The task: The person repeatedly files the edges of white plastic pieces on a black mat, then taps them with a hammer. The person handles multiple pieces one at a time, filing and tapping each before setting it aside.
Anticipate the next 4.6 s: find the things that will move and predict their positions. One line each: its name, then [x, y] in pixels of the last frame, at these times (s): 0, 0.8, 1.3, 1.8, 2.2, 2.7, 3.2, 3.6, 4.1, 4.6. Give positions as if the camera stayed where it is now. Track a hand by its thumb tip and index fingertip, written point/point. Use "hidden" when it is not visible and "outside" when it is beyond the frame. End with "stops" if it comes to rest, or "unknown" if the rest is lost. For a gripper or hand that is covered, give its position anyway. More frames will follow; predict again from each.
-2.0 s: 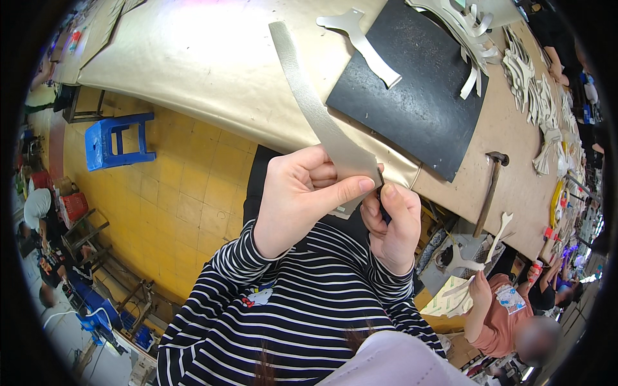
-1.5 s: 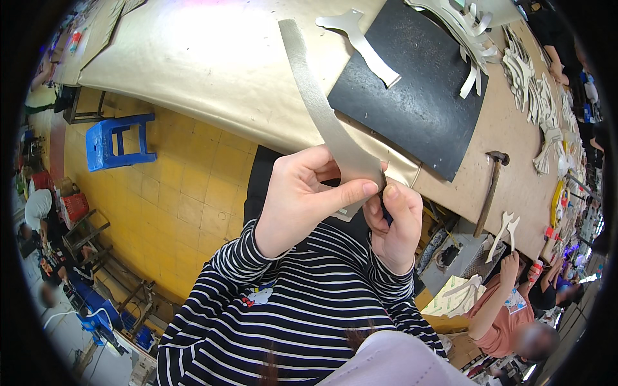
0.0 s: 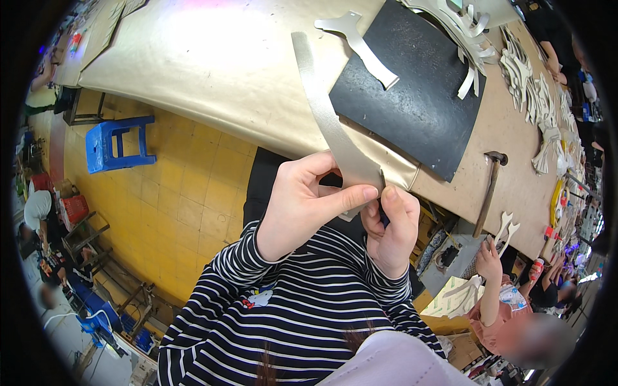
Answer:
curved cream leather strap piece: [340, 145] [336, 145] [336, 146] [334, 147] [334, 147] [327, 138] [325, 132] [320, 144] [382, 166] [393, 124]
dark blue thread snips: [382, 195] [381, 196] [381, 195] [380, 196] [379, 194] [408, 188] [464, 154] stops
left hand: [369, 190]/[370, 164] [362, 178]/[368, 164] [364, 181]/[369, 167] [364, 181]/[368, 169] [363, 181]/[369, 170] [355, 167]/[361, 154] [350, 151]/[337, 120] [353, 144]/[334, 133] [389, 181]/[377, 174] [366, 86]/[375, 79]
right hand: [392, 187]/[367, 213] [389, 183]/[365, 210] [388, 183]/[368, 213] [387, 182]/[365, 212] [388, 181]/[366, 210] [422, 171]/[390, 183] [461, 146]/[472, 139] [342, 207]/[342, 158] [396, 174]/[398, 158] [409, 117]/[411, 112]

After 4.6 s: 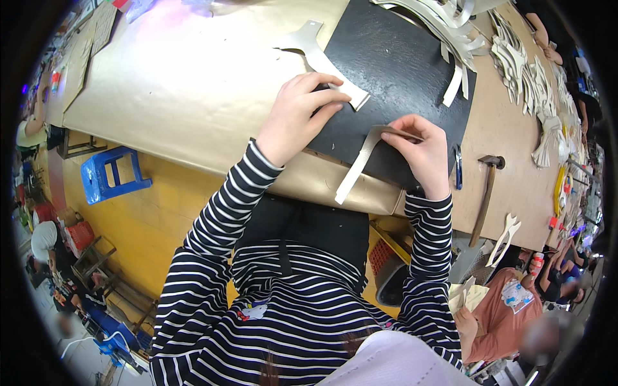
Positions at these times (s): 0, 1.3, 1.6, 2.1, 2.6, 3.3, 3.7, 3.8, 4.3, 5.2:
curved cream leather strap piece: [370, 144] [363, 133] [363, 132] [363, 131] [362, 130] [362, 128] stops
Y-shaped cream leather piece: [320, 61] [327, 71] [327, 72] [331, 74] stops
left hand: [334, 108]/[343, 98] [348, 112]/[360, 93] [349, 109]/[360, 91] [350, 106]/[360, 90] [350, 104]/[359, 88] [348, 106]/[355, 91] [349, 104]/[354, 91] [349, 104]/[354, 91] [350, 104]/[353, 92] [351, 108]/[354, 97]
right hand: [387, 134]/[389, 128] [372, 126]/[376, 118] [371, 125]/[376, 119] [371, 123]/[376, 117] [370, 122]/[375, 117] [371, 118]/[379, 113] [373, 115]/[378, 108] [373, 115]/[378, 109] [374, 114]/[379, 109] [378, 108]/[383, 109]

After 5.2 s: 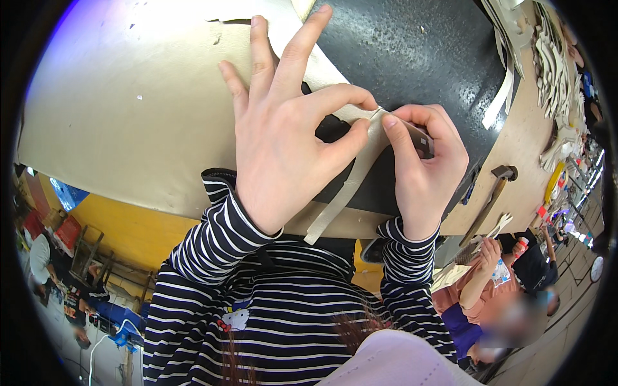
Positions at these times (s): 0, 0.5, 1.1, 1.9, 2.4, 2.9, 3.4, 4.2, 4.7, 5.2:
Y-shaped cream leather piece: [318, 69] [320, 69] [321, 69] [322, 71] [321, 69] [301, 62] stops
wooden-handled hammer: [493, 196] [493, 196] [493, 196] [493, 196] [493, 196] [493, 196] [499, 168] [543, 213] [387, 164] [463, 168]
left hand: [349, 112]/[356, 97] [351, 112]/[356, 98] [353, 113]/[357, 101] [357, 110]/[358, 101] [351, 122]/[358, 96] [340, 151]/[356, 116] [336, 138]/[345, 101] [298, 105]/[300, 83] stops

